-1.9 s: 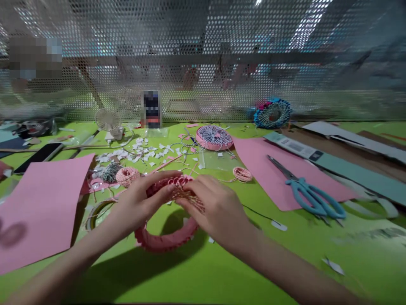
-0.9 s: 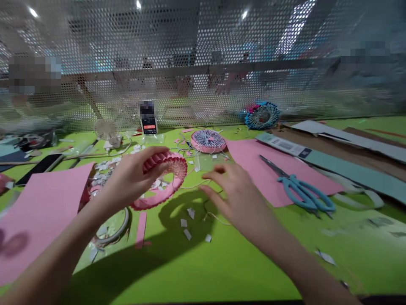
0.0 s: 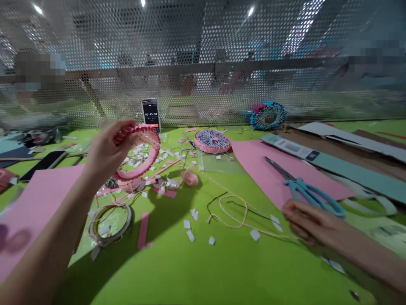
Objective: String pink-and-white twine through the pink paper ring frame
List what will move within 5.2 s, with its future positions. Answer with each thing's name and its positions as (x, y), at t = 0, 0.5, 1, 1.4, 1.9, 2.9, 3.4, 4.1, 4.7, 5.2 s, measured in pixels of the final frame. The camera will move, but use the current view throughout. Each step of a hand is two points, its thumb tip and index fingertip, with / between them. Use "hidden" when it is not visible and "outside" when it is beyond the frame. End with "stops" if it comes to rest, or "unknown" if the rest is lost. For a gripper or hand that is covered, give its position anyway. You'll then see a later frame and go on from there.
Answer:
pink paper ring frame: (136, 152) (164, 191) (153, 175) (166, 182) (157, 174) (166, 189) (181, 185) (203, 190) (204, 184) (209, 181)
pink-and-white twine: (233, 206) (195, 182) (210, 200) (222, 215) (228, 202) (237, 216) (209, 181) (180, 168) (165, 172) (160, 176)
left hand: (142, 137)/(140, 126) (178, 172)/(180, 157) (160, 153)/(161, 146) (175, 166)/(176, 153) (165, 156)/(165, 146) (179, 174)/(181, 158) (186, 178)/(189, 163) (171, 169)/(172, 167) (144, 153)/(144, 156) (105, 131)/(103, 119)
right hand: (286, 212)/(298, 226) (187, 182)/(185, 180) unknown

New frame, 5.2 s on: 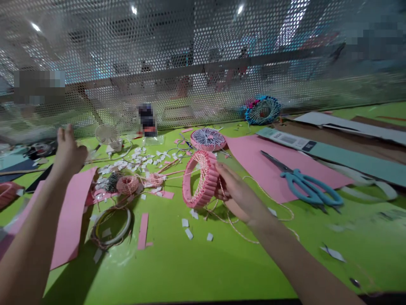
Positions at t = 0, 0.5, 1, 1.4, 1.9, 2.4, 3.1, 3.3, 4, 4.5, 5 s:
pink paper ring frame: (200, 179) (191, 168) (161, 180) (144, 173) (166, 195) (143, 170) (168, 194) (160, 185) (177, 205) (179, 207) (177, 216)
pink-and-white twine: (154, 178) (255, 210) (239, 202) (242, 216) (194, 180) (247, 216) (191, 172) (231, 210) (263, 214) (256, 219) (254, 216)
left hand: (100, 139)/(98, 128) (189, 188)/(185, 160) (162, 163)/(163, 152) (141, 155)/(143, 146) (169, 178)/(170, 164) (137, 156)/(136, 143) (168, 176)/(169, 158) (156, 166)/(154, 150) (179, 188)/(178, 164) (167, 174)/(175, 166) (148, 139)/(150, 147)
right hand: (213, 163)/(216, 174) (195, 178)/(193, 169) (271, 176)/(266, 185) (235, 187)/(230, 185) (187, 181)/(188, 189) (280, 203)/(289, 213) (188, 176)/(186, 183) (260, 174)/(269, 194) (186, 189)/(185, 188) (197, 183)/(198, 188) (199, 190)/(201, 195)

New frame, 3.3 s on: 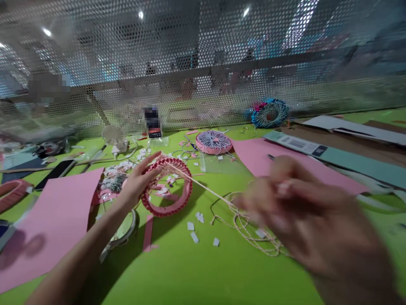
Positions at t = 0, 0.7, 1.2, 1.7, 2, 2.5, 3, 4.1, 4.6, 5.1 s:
pink paper ring frame: (166, 186) (186, 208) (187, 211) (185, 219) (181, 221) (181, 220) (180, 221) (199, 233) (193, 236) (191, 244)
pink-and-white twine: (244, 216) (277, 221) (268, 226) (267, 223) (266, 222) (264, 221) (264, 220) (183, 196) (182, 199) (181, 201)
left hand: (163, 168)/(161, 152) (188, 191)/(186, 167) (175, 176)/(182, 168) (157, 140)/(159, 148) (163, 146)/(160, 142) (173, 174)/(169, 176) (163, 161)/(162, 162) (182, 193)/(184, 193) (186, 200)/(184, 199) (173, 187)/(173, 191)
right hand: (277, 180)/(287, 201) (194, 192)/(193, 191) (205, 186)/(205, 191) (207, 194)/(209, 199) (206, 198)/(206, 203) (206, 199)/(208, 204) (206, 202)/(208, 208) (219, 187)/(222, 193) (204, 202)/(194, 190) (191, 216)/(187, 203)

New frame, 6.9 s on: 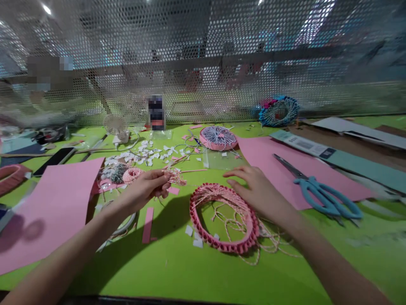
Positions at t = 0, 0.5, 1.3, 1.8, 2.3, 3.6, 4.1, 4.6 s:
pink paper ring frame: (224, 218) (224, 218) (224, 218) (224, 218) (224, 218) (224, 218) (223, 213) (186, 154)
pink-and-white twine: (174, 177) (183, 182) (187, 197) (185, 193) (180, 189) (269, 224) (269, 224) (258, 217)
left hand: (173, 176)/(168, 184) (168, 169)/(169, 178) (188, 193)/(187, 196) (179, 187)/(176, 189) (164, 169)/(159, 176) unknown
right hand: (226, 179)/(222, 178) (194, 187)/(198, 195) (191, 195)/(191, 201) (196, 196)/(199, 202) (197, 201)/(202, 203) (221, 172)/(212, 169) (242, 182)/(232, 182) (220, 170)/(218, 165)

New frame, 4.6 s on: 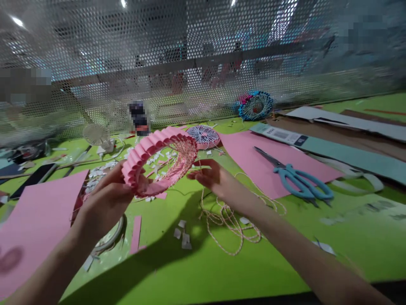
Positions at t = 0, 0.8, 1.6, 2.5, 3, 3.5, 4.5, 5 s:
pink paper ring frame: (160, 162) (98, 160) (123, 192) (142, 207) stops
pink-and-white twine: (232, 216) hidden (241, 213) (236, 208) (244, 211) (245, 212) (238, 212) (247, 212)
left hand: (132, 185)/(136, 175) (70, 177)/(72, 166) (97, 207)/(92, 203) (128, 195)/(133, 177) (158, 175)/(164, 177) (113, 169)/(119, 170) (149, 189)/(154, 179) (158, 175)/(164, 179)

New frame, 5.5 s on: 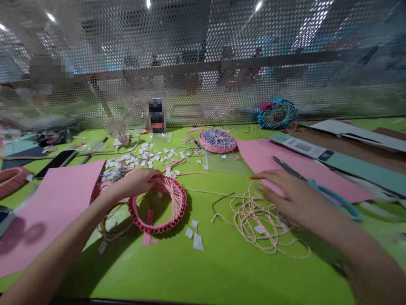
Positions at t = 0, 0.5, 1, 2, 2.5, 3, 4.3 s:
pink paper ring frame: (157, 203) (162, 200) (162, 193) (187, 204) (188, 215) (188, 218) (183, 218)
pink-and-white twine: (263, 220) (271, 219) (266, 219) (257, 221) (280, 214) (255, 216) (285, 215)
left hand: (157, 181)/(164, 174) (154, 175)/(165, 164) (157, 172)/(161, 163) (166, 198)/(169, 181) (174, 198)/(174, 184) (171, 199)/(177, 182) (180, 192)/(185, 191)
right hand: (257, 187)/(249, 182) (193, 184)/(183, 175) unknown

